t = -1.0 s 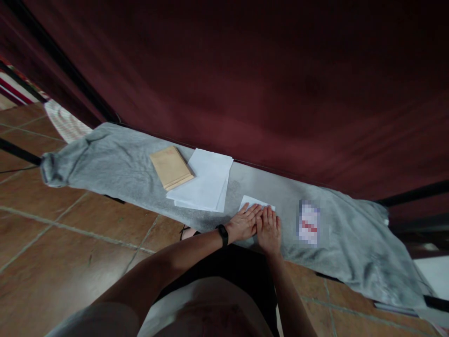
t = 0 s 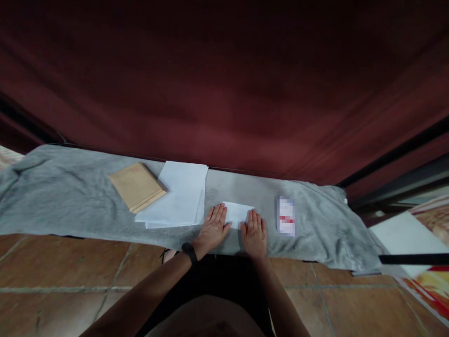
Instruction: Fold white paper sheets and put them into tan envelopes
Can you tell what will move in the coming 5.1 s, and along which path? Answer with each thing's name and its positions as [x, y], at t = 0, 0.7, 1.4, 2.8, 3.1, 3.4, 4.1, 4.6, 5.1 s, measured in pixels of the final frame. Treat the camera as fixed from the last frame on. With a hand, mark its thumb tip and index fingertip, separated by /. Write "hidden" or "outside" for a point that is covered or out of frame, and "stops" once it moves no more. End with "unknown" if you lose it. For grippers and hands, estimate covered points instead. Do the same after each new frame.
left hand: [230, 224]/[228, 209] [235, 224]/[235, 209] [236, 224]/[235, 209] [240, 225]/[243, 215] [241, 225]/[244, 212] [240, 225]/[243, 212] [226, 217]/[225, 202] [230, 227]/[231, 211] [228, 225]/[228, 210]
right hand: [244, 225]/[251, 212] [249, 221]/[250, 210] [253, 209]/[250, 208] [254, 230]/[247, 226] [254, 225]/[247, 221] [243, 222]/[242, 211] [247, 222]/[252, 209] [249, 224]/[253, 212] [249, 224]/[251, 211]

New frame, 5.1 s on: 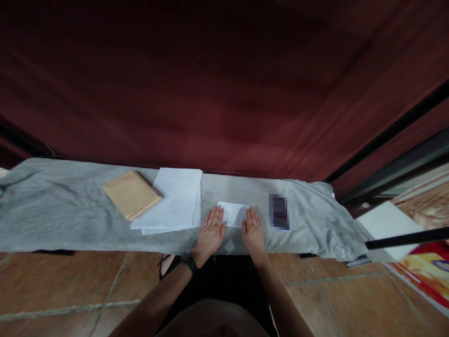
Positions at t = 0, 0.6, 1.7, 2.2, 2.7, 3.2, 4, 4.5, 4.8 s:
left hand: [224, 225]/[223, 211] [228, 219]/[230, 205] [222, 219]/[220, 206] [231, 237]/[235, 222] [231, 242]/[232, 223] [229, 248]/[225, 222] [240, 222]/[238, 208] [222, 210]/[224, 202] [222, 208]/[224, 206]
right hand: [245, 223]/[246, 211] [234, 217]/[236, 207] [245, 220]/[248, 208] [238, 225]/[239, 212] [235, 233]/[239, 218] [239, 236]/[244, 220] stops

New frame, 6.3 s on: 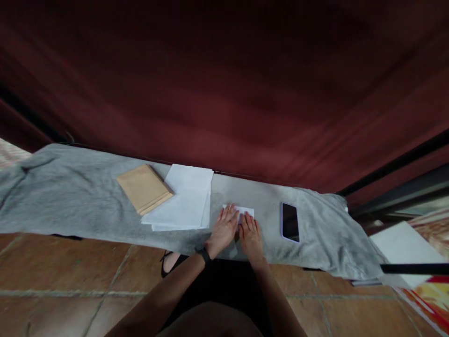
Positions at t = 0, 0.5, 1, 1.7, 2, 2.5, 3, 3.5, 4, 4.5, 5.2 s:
left hand: [233, 222]/[237, 212] [240, 232]/[243, 217] [239, 232]/[243, 217] [230, 223]/[228, 210] [240, 224]/[241, 211] [239, 228]/[235, 211] [237, 228]/[236, 213] [229, 230]/[226, 213] [215, 226]/[217, 215] [150, 210]/[155, 207] [149, 214]/[152, 213]
right hand: [242, 229]/[241, 216] [244, 226]/[242, 215] [242, 228]/[239, 217] [246, 226]/[251, 214] [247, 227]/[250, 214] [247, 227]/[251, 214] [240, 229]/[239, 216] [243, 230]/[248, 216] stops

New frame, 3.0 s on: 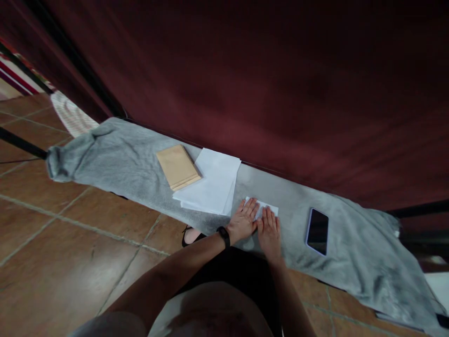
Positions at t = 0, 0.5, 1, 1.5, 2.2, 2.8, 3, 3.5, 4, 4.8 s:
tan envelope: [177, 166] [177, 166] [177, 166] [176, 164] [175, 164] [225, 201] [226, 208] [235, 219] stops
left hand: [258, 222]/[259, 207] [250, 222]/[249, 205] [237, 215]/[240, 205] [181, 187]/[185, 185] [180, 191]/[183, 191] [236, 235]/[244, 226] [236, 244]/[244, 213] [237, 246]/[253, 211] [241, 246]/[260, 219] [241, 244]/[259, 216]
right hand: [261, 224]/[262, 211] [264, 225]/[271, 212] [266, 226]/[274, 214] [265, 227]/[274, 214] [265, 227]/[273, 215] [241, 223]/[235, 218] [244, 230]/[240, 221] [256, 230]/[252, 224] unknown

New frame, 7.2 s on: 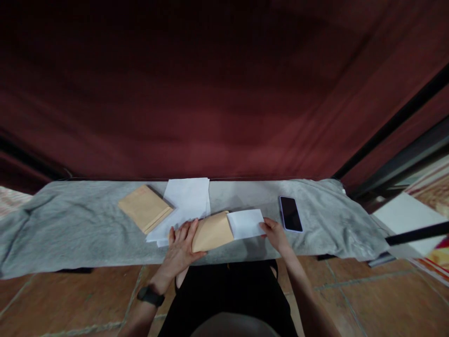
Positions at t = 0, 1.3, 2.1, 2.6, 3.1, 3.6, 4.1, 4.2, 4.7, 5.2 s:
tan envelope: [203, 235] [215, 239] [228, 212] [235, 206] [234, 210] [232, 212] stops
left hand: [201, 248]/[196, 220] [216, 255]/[216, 223] [217, 231]/[214, 226] [236, 226]/[235, 224] [228, 227]/[226, 225] [243, 203]/[241, 192] [241, 212]/[241, 201] [241, 217]/[242, 205] [238, 244]/[241, 233] [240, 247]/[243, 235]
right hand: [260, 224]/[258, 227] [241, 238]/[239, 239] [246, 228]/[244, 224] [253, 224]/[250, 222] [252, 230]/[247, 223] [246, 232]/[240, 225] [246, 233]/[240, 226] [246, 234]/[240, 226] [233, 218]/[227, 209] [227, 206]/[227, 196]

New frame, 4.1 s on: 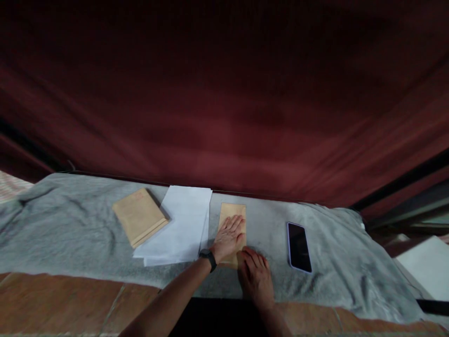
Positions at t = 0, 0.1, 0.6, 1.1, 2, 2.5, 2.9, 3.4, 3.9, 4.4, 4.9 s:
left hand: [243, 235]/[245, 221] [242, 241]/[245, 227] [234, 277]/[240, 263] [237, 281]/[242, 266] [236, 285]/[241, 270] [238, 264]/[241, 250] [244, 222]/[243, 209] [242, 247]/[246, 233] [234, 272]/[240, 260] [235, 275]/[238, 265] [235, 274]/[237, 266]
right hand: [245, 265]/[240, 254] [246, 265]/[240, 254] [233, 242]/[228, 230] [228, 225]/[229, 212] [241, 289]/[237, 264] [243, 290]/[237, 266] [243, 284]/[236, 264] [243, 282]/[236, 265] [245, 278]/[237, 265] [245, 270]/[239, 265] [245, 271]/[239, 265]

